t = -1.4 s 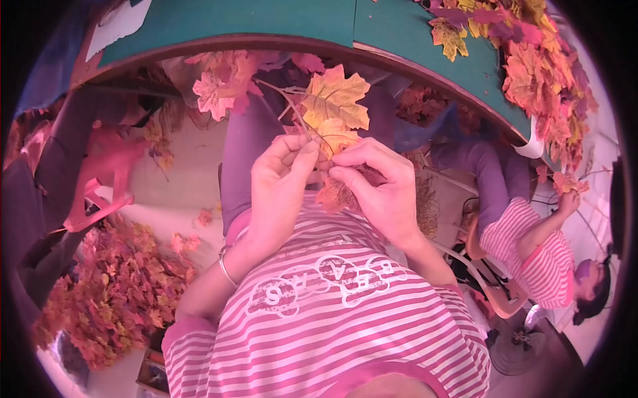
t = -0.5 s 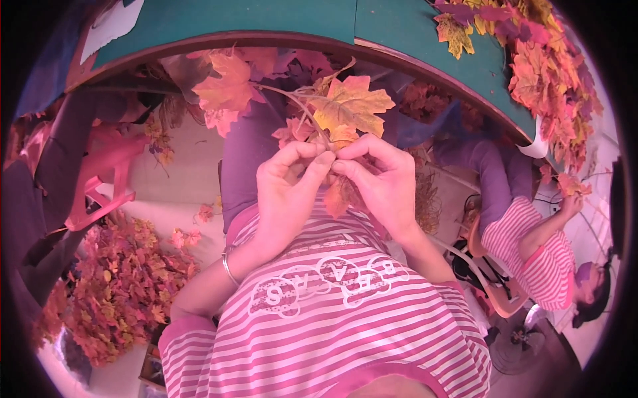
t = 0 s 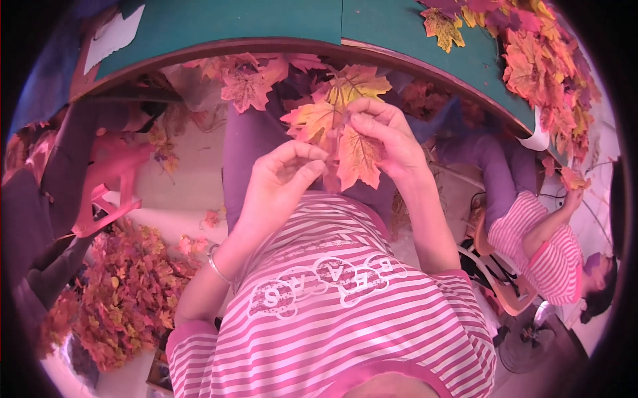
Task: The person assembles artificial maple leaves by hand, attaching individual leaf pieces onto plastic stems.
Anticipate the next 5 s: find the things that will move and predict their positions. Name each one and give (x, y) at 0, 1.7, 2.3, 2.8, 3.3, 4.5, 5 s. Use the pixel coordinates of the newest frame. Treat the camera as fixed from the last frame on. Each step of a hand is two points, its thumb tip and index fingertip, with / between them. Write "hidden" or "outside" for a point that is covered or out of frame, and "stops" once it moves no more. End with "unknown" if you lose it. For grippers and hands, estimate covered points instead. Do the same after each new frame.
plastic stem with maple leaves: (321, 111) (298, 113) (293, 117) (272, 104) (257, 122) (276, 124) (279, 118)
left hand: (319, 167)/(320, 154) (260, 103)/(268, 100) (266, 95)/(279, 94) (207, 108)/(216, 105) (254, 144)/(263, 132) (252, 144)/(257, 130) (258, 141)/(257, 136)
right hand: (355, 118)/(347, 111) (343, 106)/(346, 105) (335, 124)/(340, 124) (380, 94)/(387, 83) (304, 164)/(300, 157) (347, 85)/(337, 60) outside

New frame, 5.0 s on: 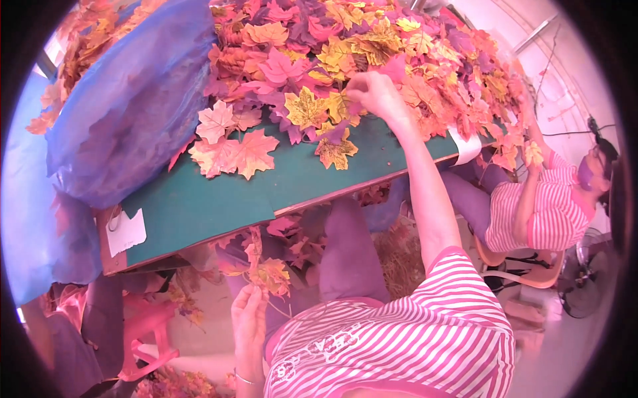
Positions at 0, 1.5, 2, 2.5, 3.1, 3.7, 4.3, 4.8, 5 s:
plastic stem with maple leaves: (265, 269) (259, 264) (255, 266) (276, 267) (254, 256) (268, 252) (254, 256) (259, 258) (259, 252)
orange maple leaf: (265, 34) (265, 34) (265, 34) (265, 34) (265, 34) (265, 34) (261, 18) (276, 142) (297, 301)
left hand: (257, 289)/(256, 286) (268, 284)/(272, 278) (271, 285)/(273, 281) (297, 294)/(299, 285) (261, 282)/(263, 278) (273, 270)/(275, 269) (256, 272)/(257, 271) (266, 273)/(272, 272) (273, 273)/(279, 269)
right hand: (351, 84)/(350, 78) (292, 285)/(289, 279) (291, 281)/(283, 277) (297, 281)/(290, 272) (269, 271)/(264, 264) (273, 53)/(268, 50) (271, 26)/(279, 28) (245, 112)/(254, 125) (272, 284)/(268, 273)

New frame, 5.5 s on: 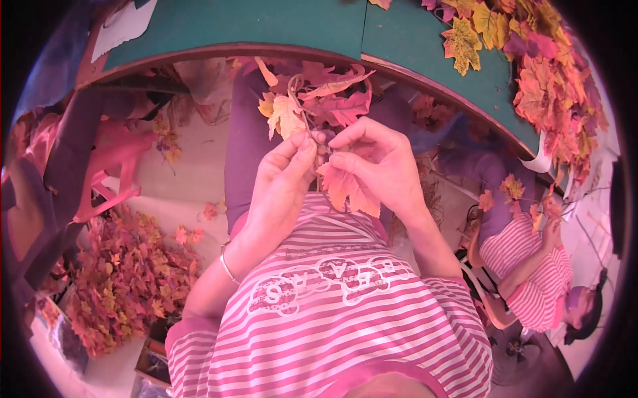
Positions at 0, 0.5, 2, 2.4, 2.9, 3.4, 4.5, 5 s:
plastic stem with maple leaves: (307, 107) (300, 107) (308, 115) (306, 127) (318, 138) (295, 116) (285, 117) (283, 118)
purple maple leaf: hidden hidden hidden hidden (291, 161) (274, 152) (251, 141) (252, 148)
orange maple leaf: (348, 187) (344, 188) (334, 159) (318, 168) (326, 178) hidden (320, 123) (319, 122)
yellow speckled maple leaf pair: (463, 45) (463, 45) (463, 45) (476, 38) (467, 64) (365, 150) (342, 209) (342, 209)
left hand: (307, 140)/(322, 137) (308, 138)/(322, 135) (308, 159)/(300, 127) (291, 163)/(295, 147) (295, 171)/(305, 164) (306, 169)/(311, 166) (296, 144)/(304, 148) (300, 146)/(307, 150)
right hand: (332, 159)/(337, 147) (330, 155)/(335, 146) (487, 13)/(494, 16) (479, 48)/(492, 37) (498, 66)/(496, 69) (454, 168)/(458, 166) (322, 172)/(325, 161) (325, 170)/(330, 163)

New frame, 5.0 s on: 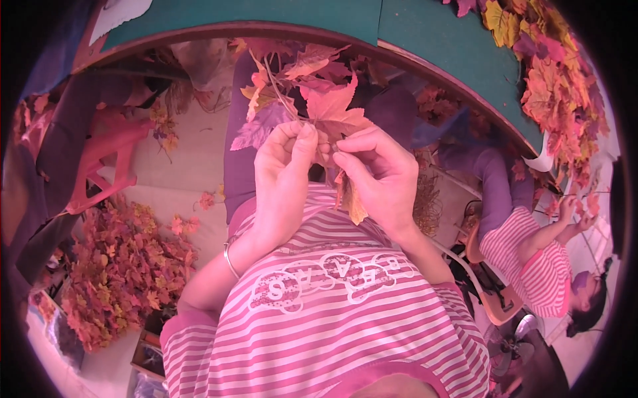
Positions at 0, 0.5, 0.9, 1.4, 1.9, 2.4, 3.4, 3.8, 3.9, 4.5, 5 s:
plastic stem with maple leaves: (294, 99) (303, 92) (352, 92) (339, 105) (351, 98) (340, 94) (340, 85) (343, 84) (347, 87) (325, 103) (313, 97)
purple maple leaf: (259, 129) (271, 122) (308, 119) hidden hidden hidden hidden hidden hidden hidden hidden
orange maple leaf: (332, 105) (349, 106) hidden hidden hidden hidden hidden hidden hidden hidden hidden
yellow speckled maple leaf pair: (352, 197) (358, 194) (347, 165) (334, 134) (355, 122) (342, 127) (363, 78) (371, 78) (363, 84) (331, 99) (326, 88)
coral maple leaf: hidden hidden (570, 101) (549, 85) (522, 186) (394, 168) (373, 168) (367, 158) (367, 165) (338, 178) (323, 159)
left hand: (311, 129)/(317, 134) (327, 133)/(329, 133) (337, 152)/(343, 146) (330, 157)/(323, 122) (353, 150)/(354, 126) (341, 142)/(345, 119) (341, 119)/(342, 115) (347, 126)/(345, 127) (340, 128)/(342, 132) (315, 165)/(312, 144) (314, 157)/(318, 148)
right hand: (335, 156)/(341, 148) (341, 153)/(347, 145) (382, 129)/(393, 122) (557, 96)/(556, 102) (494, 106)/(499, 101) (372, 127)/(379, 127) (368, 141)/(367, 129) (366, 147)/(366, 136) (360, 147)/(361, 137) outside outside

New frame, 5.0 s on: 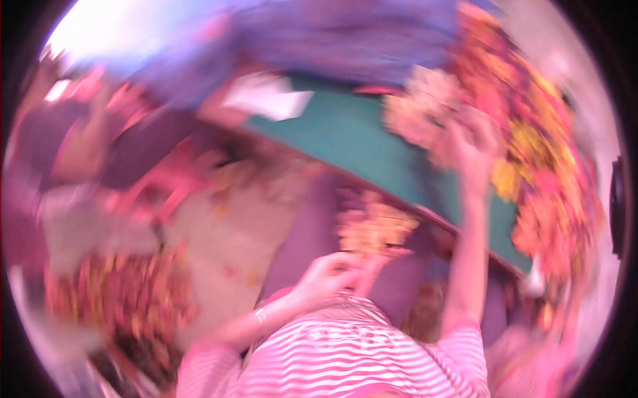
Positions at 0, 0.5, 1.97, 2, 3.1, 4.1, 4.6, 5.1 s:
plastic stem with maple leaves: (369, 231) (394, 222) (386, 236) (386, 236) (393, 226) (397, 237) (373, 233) (367, 232)
yellow speckled maple leaf pair: (379, 227) (404, 217) (386, 229) (385, 229) (386, 218) (367, 219) (356, 220) (351, 217)
pale pink maple leaf pair: (439, 124) (293, 335) (381, 299) (380, 299) (384, 283) (395, 238) (387, 226) (388, 222)
salmon-orange maple leaf: hidden hidden hidden hidden hidden (547, 252) (380, 296) (378, 294)
left hand: (358, 271)/(362, 266) (341, 243)/(342, 239) (375, 256)/(381, 255) (375, 255)/(381, 254) (363, 264)/(369, 265) (376, 261)/(378, 262) (378, 259)/(374, 261) (378, 258)/(373, 257)
right hand: (454, 120)/(457, 116) (338, 342)/(339, 335) (388, 275)/(390, 270) (388, 276)/(390, 271) (382, 265)/(388, 256) (563, 242)/(562, 243) (386, 284)/(390, 279) (380, 276)/(384, 273)

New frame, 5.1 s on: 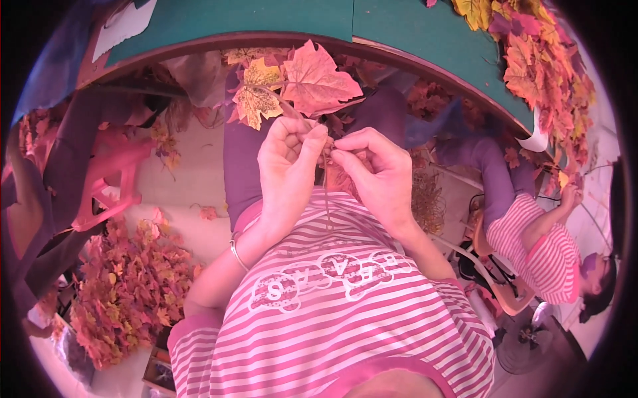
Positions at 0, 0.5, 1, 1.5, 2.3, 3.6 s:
plastic stem with maple leaves: (289, 101) (291, 106) (294, 111) (313, 113) (42, 96) hidden
yellow speckled maple leaf pair: (258, 92) (259, 98) (263, 111) (291, 110) hidden hidden
pale pink maple leaf pair: (317, 80) (325, 88) (323, 93) (349, 100) hidden hidden
salmon-orange maple leaf: (341, 177) (342, 180) (346, 193) (356, 188) hidden hidden
left hand: (319, 128)/(313, 130) (322, 137)/(313, 141) (330, 149)/(320, 152) (342, 154)/(345, 156) unknown
right hand: (334, 153)/(339, 147) (336, 157)/(339, 150) (344, 168)/(345, 161) (353, 163)/(358, 154) unknown

